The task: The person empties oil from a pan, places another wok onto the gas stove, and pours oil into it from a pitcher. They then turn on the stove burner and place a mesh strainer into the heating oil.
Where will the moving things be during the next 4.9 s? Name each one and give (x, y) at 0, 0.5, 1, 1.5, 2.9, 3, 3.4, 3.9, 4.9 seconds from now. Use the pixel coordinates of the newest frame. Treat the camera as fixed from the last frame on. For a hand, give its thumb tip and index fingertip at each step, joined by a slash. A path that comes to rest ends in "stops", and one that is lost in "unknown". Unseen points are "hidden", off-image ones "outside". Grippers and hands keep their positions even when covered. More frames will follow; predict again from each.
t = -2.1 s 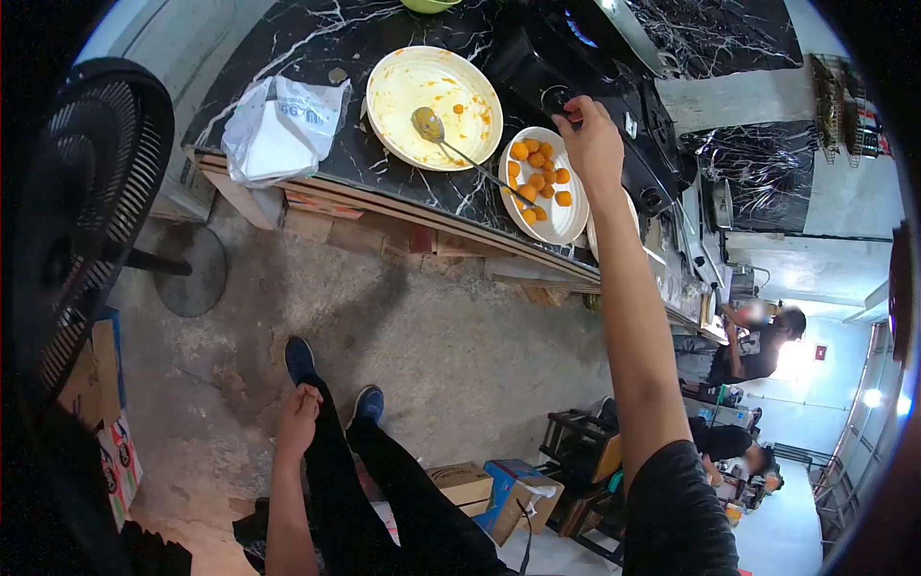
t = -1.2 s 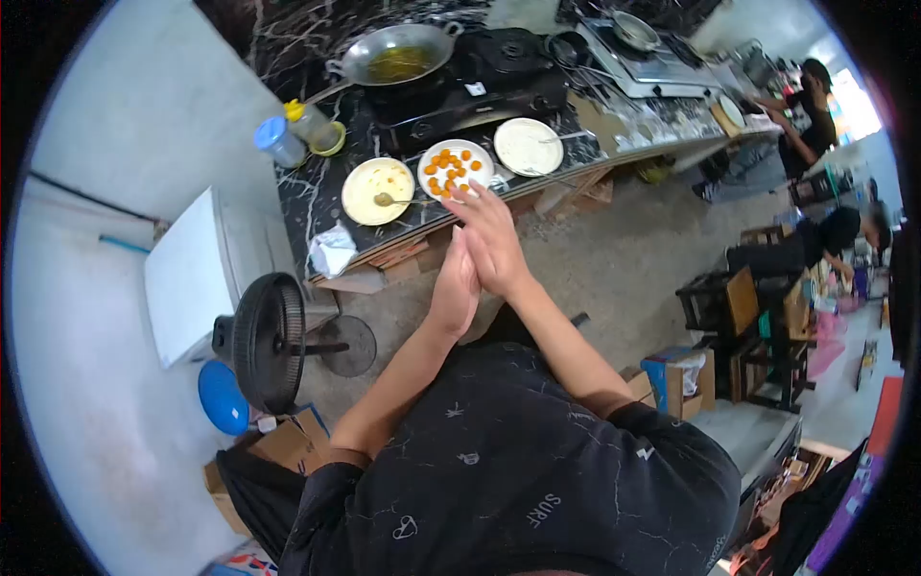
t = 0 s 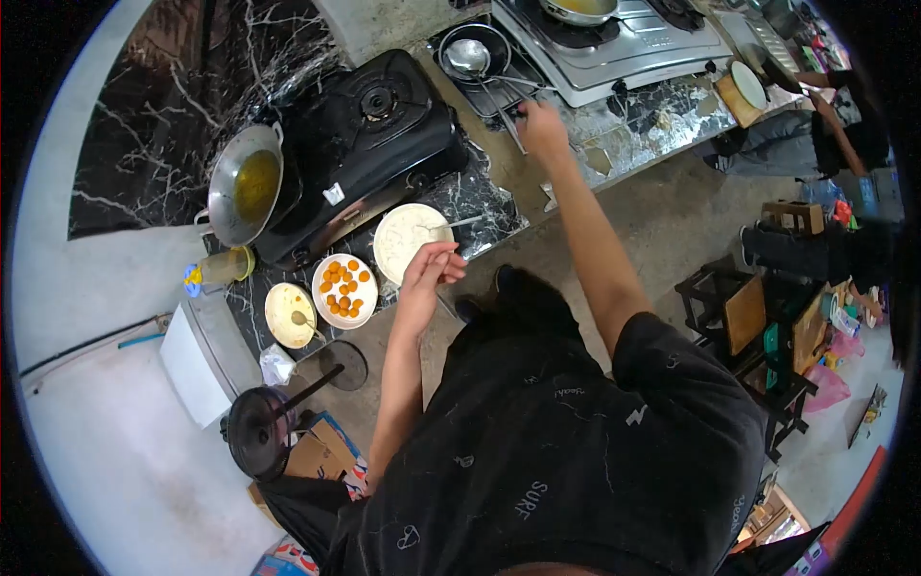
black bowl: (473, 56) (473, 56) (473, 56) (473, 56) (479, 45) (482, 43) (485, 32) outside (490, 4)
small mesh strainer: (468, 59) (468, 57) (479, 54) (484, 47) (494, 37) (494, 32) (473, 37) (484, 48) (479, 60)
metal ladle: (466, 56) (466, 54) (479, 57) (479, 54) (470, 47) (465, 44) (443, 52) (455, 62) (470, 65)
left hand: (442, 252)/(452, 244) (535, 141)/(493, 146) (515, 120)/(520, 131) (515, 117)/(520, 121) (519, 89)/(523, 95) (519, 88)/(523, 94) (507, 104)/(506, 108) (510, 110)/(512, 116) (520, 99)/(521, 110)
right hand: (520, 120)/(529, 109) (533, 84)/(531, 78) (528, 82)/(527, 73) (491, 43)/(479, 36) (501, 34)/(498, 26) (504, 33)/(505, 23) (511, 25)/(515, 17) outside outside

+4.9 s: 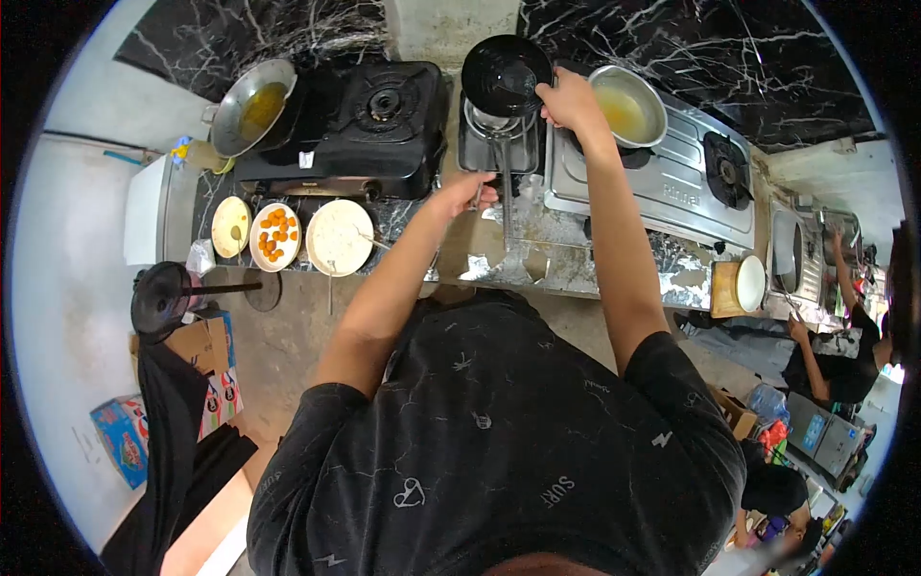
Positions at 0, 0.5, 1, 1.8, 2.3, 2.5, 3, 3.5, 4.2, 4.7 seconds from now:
black bowl: (507, 76) (279, 52) (228, 69) (228, 86) (229, 91) (243, 57) (652, 197) (792, 264) (770, 227) (770, 227)
small mesh strainer: (492, 117) hidden hidden hidden hidden (475, 104) (505, 112) (526, 116) (516, 113) (508, 111)
left hand: (493, 174)/(492, 183) (487, 193)/(487, 200) (453, 185)/(470, 174) (424, 179)/(448, 175) (452, 203)/(467, 188) (481, 202)/(491, 204) (503, 202)/(507, 205) (502, 189)/(505, 194) (529, 182)/(526, 182) (490, 169)/(496, 181)
right hand: (541, 86)/(547, 84) (302, 40)/(310, 28) (249, 53)/(233, 38) (249, 68)/(228, 59) (244, 79)/(233, 65) (269, 55)/(278, 49) (655, 237)/(658, 233) (783, 278)/(779, 277) (798, 253)/(793, 249) (547, 215)/(551, 200)

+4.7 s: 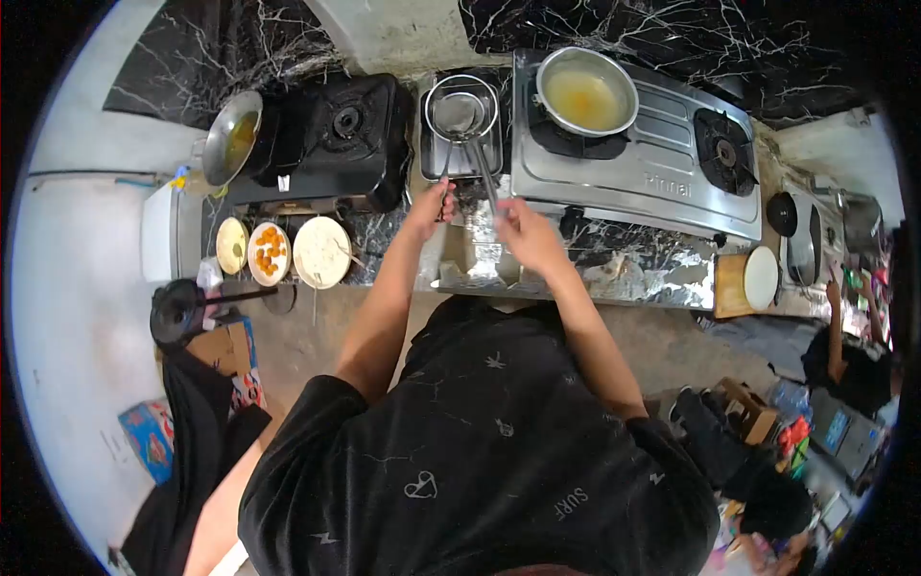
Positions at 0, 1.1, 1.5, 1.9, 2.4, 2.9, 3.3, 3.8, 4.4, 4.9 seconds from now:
small mesh strainer: (459, 115) (464, 100) (460, 141) (450, 162) (243, 166) (217, 129) (221, 132) (218, 162) (210, 137) (224, 153)
metal ladle: (453, 114) (435, 118) (460, 106) (456, 102) hidden hidden hidden (289, 144) stops
left hand: (445, 177)/(454, 189) (416, 193)/(424, 206) (457, 177)/(460, 186) (453, 202)/(441, 200) (288, 262)/(301, 251) (190, 279)/(198, 272) (176, 286)/(183, 281) (171, 279)/(176, 274) stops
right hand: (492, 225)/(501, 206) (493, 126)/(492, 128) (516, 180)/(507, 176) (516, 192)/(507, 190) (304, 140)/(300, 140) (214, 111)/(223, 105) (222, 113)/(228, 110) (219, 138)/(229, 138) (208, 111)/(218, 110) (217, 127)/(228, 127)

